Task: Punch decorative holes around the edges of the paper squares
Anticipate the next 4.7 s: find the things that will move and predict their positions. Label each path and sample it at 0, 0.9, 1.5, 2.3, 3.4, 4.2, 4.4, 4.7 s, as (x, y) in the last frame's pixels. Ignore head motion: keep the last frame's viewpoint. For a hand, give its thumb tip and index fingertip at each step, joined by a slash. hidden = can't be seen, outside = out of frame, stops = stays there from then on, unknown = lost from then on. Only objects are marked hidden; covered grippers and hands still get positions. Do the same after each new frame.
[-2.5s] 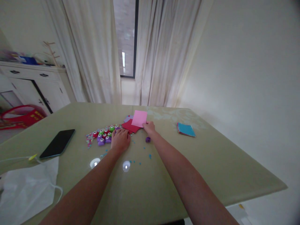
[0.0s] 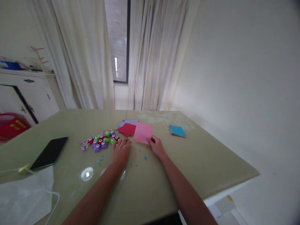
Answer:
pink paper square: (143, 133) (116, 128) (120, 133) (122, 136) (123, 137) (124, 138) (124, 138) (123, 140)
purple craft punch: hidden (126, 146) (135, 150) (133, 151) (133, 152) (133, 151) stops
left hand: (126, 146)/(131, 143) (111, 134)/(111, 138) (121, 139)/(118, 136) (121, 139)/(118, 145) (126, 144)/(124, 150) (127, 146)/(125, 148) stops
right hand: (147, 139)/(150, 143) (127, 152)/(125, 143) (133, 147)/(131, 144) (130, 152)/(130, 147) (130, 150)/(130, 147) (131, 147)/(130, 148) (132, 145)/(131, 149) (133, 144)/(132, 146)

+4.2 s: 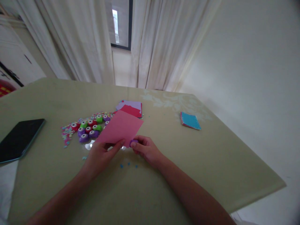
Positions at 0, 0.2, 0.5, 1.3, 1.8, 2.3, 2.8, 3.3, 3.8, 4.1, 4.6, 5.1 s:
purple craft punch: (134, 143) (133, 143) (134, 142) (131, 147) (131, 149) (131, 149) (132, 149) (135, 148) (134, 150) (135, 150) (133, 153) (132, 154)
left hand: (124, 141)/(123, 141) (125, 142)/(124, 143) (125, 142)/(123, 141) (129, 144)/(125, 150) (129, 143)/(125, 150) (130, 143)/(124, 150) (130, 143)/(125, 149) (130, 143)/(127, 150) (130, 142)/(126, 149) (130, 143)/(126, 150) (130, 143)/(126, 151) (130, 144)/(127, 153)
right hand: (130, 145)/(128, 143) (131, 142)/(130, 144) (133, 141)/(131, 141) (129, 146)/(129, 147) (129, 144)/(129, 148) (129, 144)/(128, 149) (132, 140)/(131, 149) (135, 138)/(133, 147) (133, 144)/(130, 148) (133, 140)/(131, 150) (129, 146)/(129, 151) (129, 147)/(130, 153)

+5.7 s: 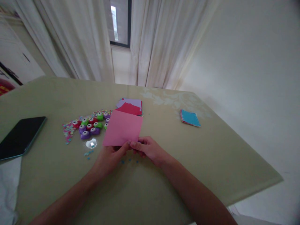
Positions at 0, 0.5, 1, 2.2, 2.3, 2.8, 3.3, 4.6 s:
pink paper square: (123, 129) (113, 125) (102, 119) (104, 119) (108, 120) (97, 119) hidden (122, 127)
purple craft punch: (138, 140) (141, 135) (155, 126) stops
purple craft punch: hidden hidden hidden (140, 134) (141, 134) (152, 127) (150, 131) (139, 138)
left hand: (131, 140)/(129, 149) (125, 136)/(120, 146) (113, 128)/(113, 139) (114, 127)/(116, 137) (118, 129)/(118, 138) (111, 128)/(112, 135) unknown
right hand: (129, 141)/(131, 149) (138, 131)/(137, 135) (148, 127)/(152, 125) (136, 136)/(140, 131) (137, 135)/(141, 129) (155, 125)/(156, 128) (148, 126)/(146, 131) (134, 141)/(137, 138)

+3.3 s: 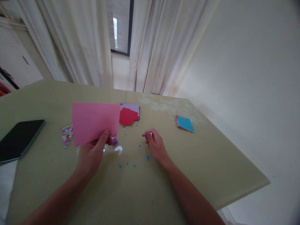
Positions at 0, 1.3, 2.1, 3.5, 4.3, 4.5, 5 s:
pink paper square: hidden (121, 131) (124, 131) (125, 131) (124, 132) (124, 131) (110, 123)
purple craft punch: (147, 135) (137, 142) (134, 148) (133, 147) (134, 148) (134, 149) (145, 141)
right hand: (145, 130)/(143, 135) (132, 145)/(135, 142) (134, 141)/(132, 151) (131, 144)/(131, 152) (128, 148)/(130, 152) (128, 149)/(128, 150) (139, 139)/(141, 140)

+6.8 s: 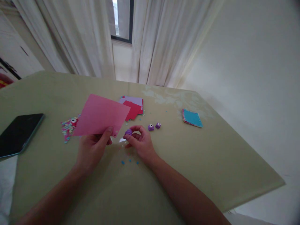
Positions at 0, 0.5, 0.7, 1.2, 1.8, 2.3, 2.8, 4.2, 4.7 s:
pink paper square: (102, 116) (108, 119) (108, 117) (109, 118) (113, 119) (115, 121) (117, 121) stops
left hand: (112, 129)/(110, 141) (116, 131)/(113, 143) (117, 131)/(116, 142) (118, 131)/(116, 143) (123, 134)/(122, 138) (123, 134)/(121, 138) (125, 136)/(123, 139) stops
right hand: (124, 136)/(130, 130) (120, 141)/(125, 134) (126, 133)/(126, 133) (136, 126)/(127, 129) (128, 132)/(130, 130) (129, 132)/(131, 130) (126, 136)/(127, 136) (127, 133)/(129, 139) (126, 134)/(127, 138)

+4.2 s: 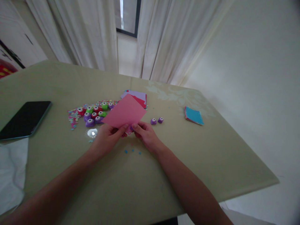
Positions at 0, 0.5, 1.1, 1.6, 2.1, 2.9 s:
pink paper square: (124, 113) (124, 113) (116, 107) (93, 95) (87, 97) (124, 113)
purple craft punch: (133, 128) (132, 128) (134, 126) (148, 121) stops
green craft punch: hidden hidden hidden (109, 120) (107, 123) (143, 128)
left hand: (129, 126)/(127, 132) (129, 126)/(128, 131) (122, 120)/(120, 130) (104, 109)/(105, 119) (100, 108)/(102, 119) (131, 125)/(129, 129)
right hand: (132, 124)/(132, 131) (131, 124)/(131, 130) (130, 127)/(132, 125) (147, 121)/(145, 115) (110, 126)/(110, 115) (142, 126)/(140, 122)

